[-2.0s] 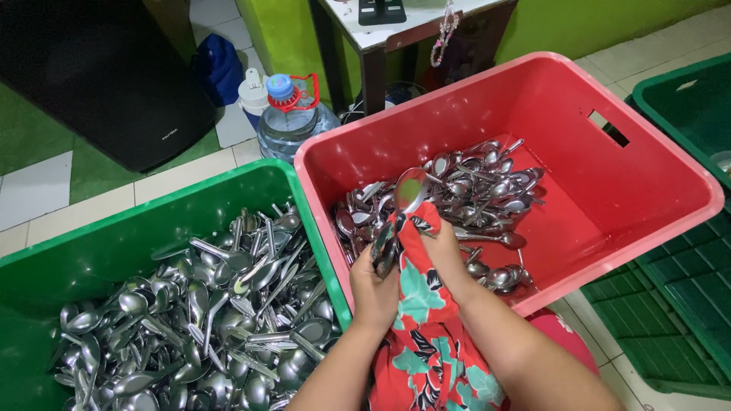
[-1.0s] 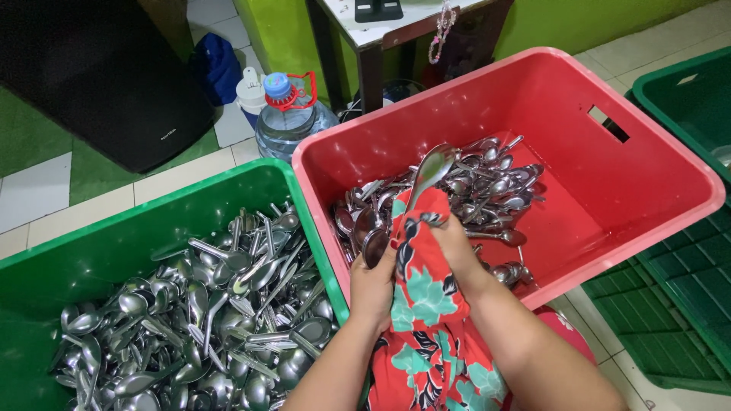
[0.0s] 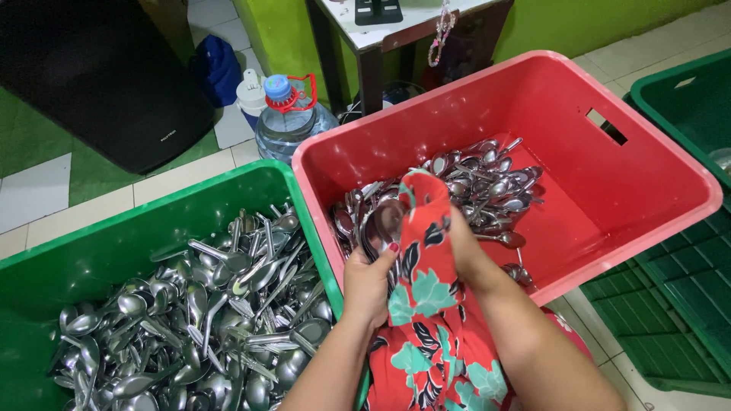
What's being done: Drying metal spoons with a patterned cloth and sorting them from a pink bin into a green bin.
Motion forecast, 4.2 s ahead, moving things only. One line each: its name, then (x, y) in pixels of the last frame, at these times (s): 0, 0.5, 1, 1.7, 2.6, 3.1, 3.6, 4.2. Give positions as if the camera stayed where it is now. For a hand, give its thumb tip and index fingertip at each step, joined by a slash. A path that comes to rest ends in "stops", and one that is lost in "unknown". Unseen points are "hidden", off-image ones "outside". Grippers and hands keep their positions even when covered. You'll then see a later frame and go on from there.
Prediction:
red floral cloth: (429, 299) (431, 303) (430, 303) (438, 300) (425, 316) (433, 302) (425, 310) (424, 327)
bunch of metal spoons: (379, 233) (387, 249) (386, 252) (397, 249) (381, 247) (376, 243) (372, 242) (374, 236)
metal spoon: hidden hidden (416, 197) hidden (405, 199) (450, 177) (433, 179) hidden
left hand: (395, 251)/(387, 243) (415, 254)/(417, 251) (400, 255)/(402, 257) (413, 258)/(407, 273) (396, 251)/(395, 256) (403, 246)/(395, 257) (394, 241)/(389, 252) (388, 258)/(391, 259)
right hand: (414, 222)/(411, 201) (421, 214)/(421, 218) (398, 223)/(403, 204) (426, 200)/(431, 186) (393, 228)/(397, 224) (411, 226)/(412, 214) (398, 234)/(402, 211) (384, 242)/(384, 222)

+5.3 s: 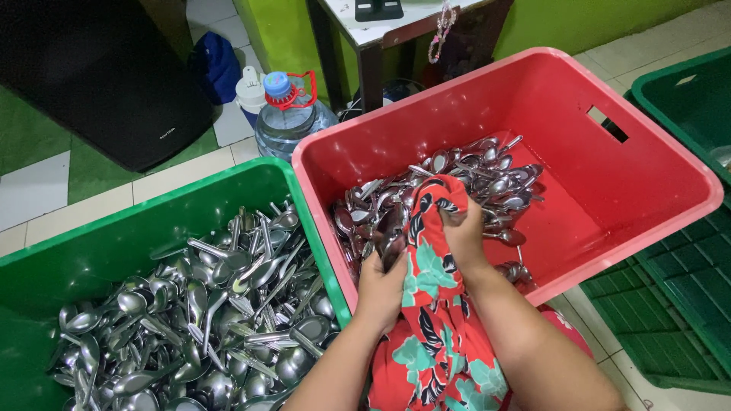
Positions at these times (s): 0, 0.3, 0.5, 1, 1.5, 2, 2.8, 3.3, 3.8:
bunch of metal spoons: (388, 249) (379, 246) (382, 247) (389, 246) (380, 247) (377, 242) (372, 245) (369, 241) (380, 229)
metal spoon: hidden (411, 194) (423, 195) (422, 196) (422, 197) (422, 198) (453, 178) (421, 179) hidden
left hand: (411, 251)/(415, 245) (396, 247)/(398, 242) (399, 250)/(400, 243) (408, 253)/(410, 252) (397, 247)/(399, 261) (405, 242)/(404, 251) (405, 244)/(398, 253) (393, 250)/(389, 247) (392, 249)/(393, 239)
right hand: (430, 209)/(447, 195) (399, 226)/(406, 204) (399, 224)/(413, 192) (432, 189)/(438, 180) (418, 218)/(423, 215) (407, 217)/(411, 217) (409, 226)/(414, 210) (404, 238)/(404, 213) (429, 192)/(415, 192)

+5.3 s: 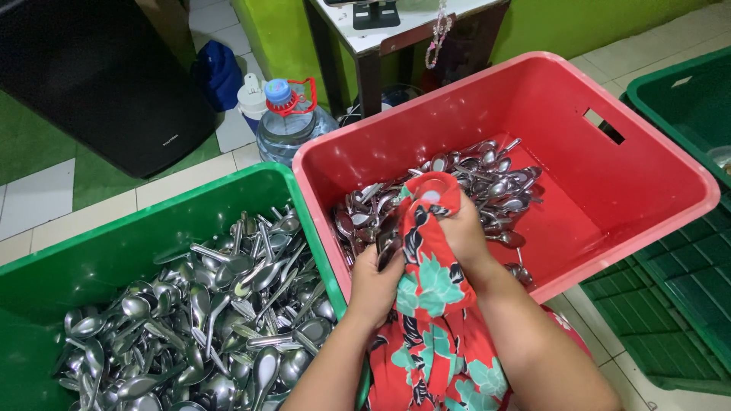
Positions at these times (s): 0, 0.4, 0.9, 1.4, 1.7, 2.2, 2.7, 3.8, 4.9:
red floral cloth: (434, 299) (438, 296) (425, 308) (434, 298) (429, 301) (422, 318) (429, 298) (426, 305) (436, 302)
bunch of metal spoons: (387, 247) (393, 245) (379, 245) (376, 245) (374, 247) (373, 241) (380, 234) (381, 245) (391, 245)
metal spoon: (429, 193) (417, 194) (406, 195) (447, 175) (431, 179) (366, 201) hidden hidden hidden
left hand: (405, 250)/(406, 254) (411, 251)/(408, 263) (392, 254)/(394, 253) (407, 246)/(398, 256) (400, 242)/(393, 248) (394, 269)/(403, 261) (396, 246)/(393, 248) (401, 244)/(402, 244) (408, 252)/(409, 256)
right hand: (403, 215)/(415, 194) (433, 195)/(439, 188) (408, 221)/(407, 217) (404, 218)/(407, 204) (401, 235)/(403, 214) (385, 248)/(382, 226) (411, 216)/(410, 203) (402, 222)/(402, 202) (432, 199)/(431, 191)

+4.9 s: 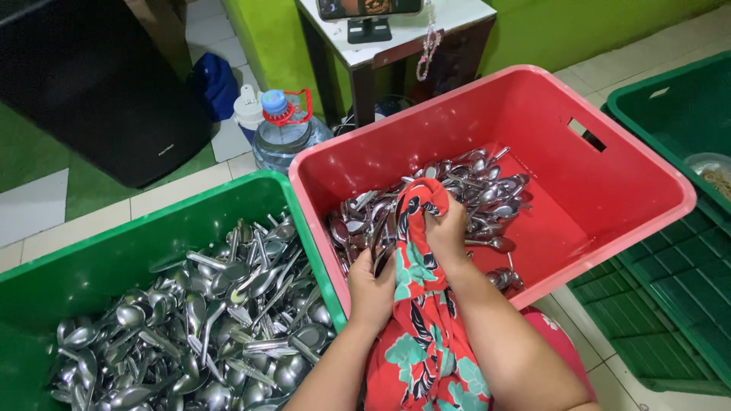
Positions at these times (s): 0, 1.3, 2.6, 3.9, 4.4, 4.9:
red floral cloth: (425, 303) (403, 254) (402, 284) (394, 288) (399, 292) (411, 282)
bunch of metal spoons: (380, 248) (356, 267) (360, 249) (356, 234) (348, 233) hidden
left hand: (397, 254)/(397, 258) (371, 274)/(371, 271) (376, 255)/(377, 247) (369, 247)/(376, 241) (377, 253)/(386, 251) (386, 261)/(394, 269)
right hand: (419, 203)/(418, 195) (401, 220)/(384, 184) (386, 230)/(380, 222) (374, 237)/(373, 195) (394, 239)/(371, 213) (410, 215)/(418, 190)

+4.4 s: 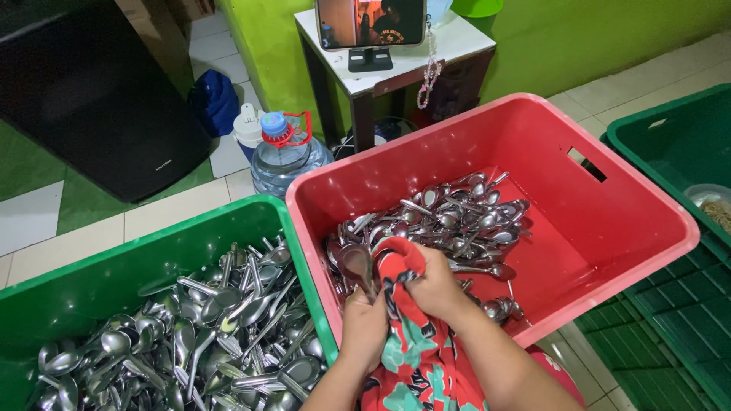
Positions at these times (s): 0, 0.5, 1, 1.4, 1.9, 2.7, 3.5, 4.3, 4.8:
red floral cloth: (411, 337) (421, 321) (419, 324) (434, 320) (415, 326) (424, 323) (415, 341) (424, 330) (420, 325)
metal spoon: hidden hidden (410, 233) (407, 230) (403, 226) (431, 213) (297, 329) hidden hidden
metal spoon: hidden (379, 275) (372, 269) (378, 273) (367, 278) (353, 273) (354, 272) (390, 247) (414, 231)
left hand: (387, 290)/(396, 289) (396, 299)/(404, 307) (389, 292)/(395, 311) (401, 301)/(408, 312) (387, 292)/(390, 308) (390, 288)/(394, 299) (387, 293)/(396, 299) (399, 298)/(407, 309) (395, 297)/(405, 310)
right hand: (406, 279)/(383, 252) (421, 250)/(429, 225) (405, 257)/(404, 228) (425, 242)/(423, 222) (408, 253)/(403, 244) (408, 247)/(401, 235) (389, 286)/(380, 255) (418, 246)/(418, 225) (402, 253)/(407, 221)

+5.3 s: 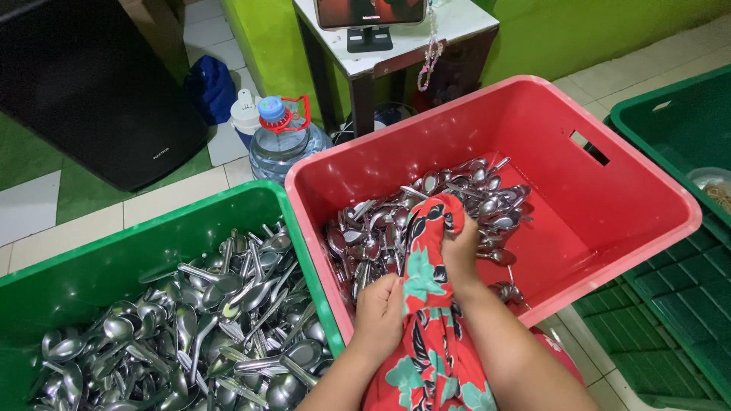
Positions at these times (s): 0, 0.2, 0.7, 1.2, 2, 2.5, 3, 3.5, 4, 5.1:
red floral cloth: (429, 311) (420, 314) (418, 319) (421, 315) (411, 321) (415, 332) (451, 304) (445, 362) outside outside
metal spoon: (410, 216) (409, 216) (413, 208) (421, 199) hidden hidden hidden hidden hidden hidden
left hand: (399, 286)/(399, 304) (407, 301)/(413, 291) (393, 276)/(403, 285) (393, 280)/(402, 284) (394, 279)/(393, 255) (400, 306)/(419, 304) (418, 297)/(418, 261) (415, 337)/(418, 333) outside (337, 249)/(353, 243)
right hand: (435, 222)/(433, 212) (421, 240)/(417, 226) (407, 237)/(398, 229) (414, 233)/(406, 216) (398, 252)/(389, 217) (383, 271)/(380, 237) (438, 240)/(424, 214) (473, 314)/(441, 291) (488, 282)/(454, 268) (389, 254)/(390, 255)

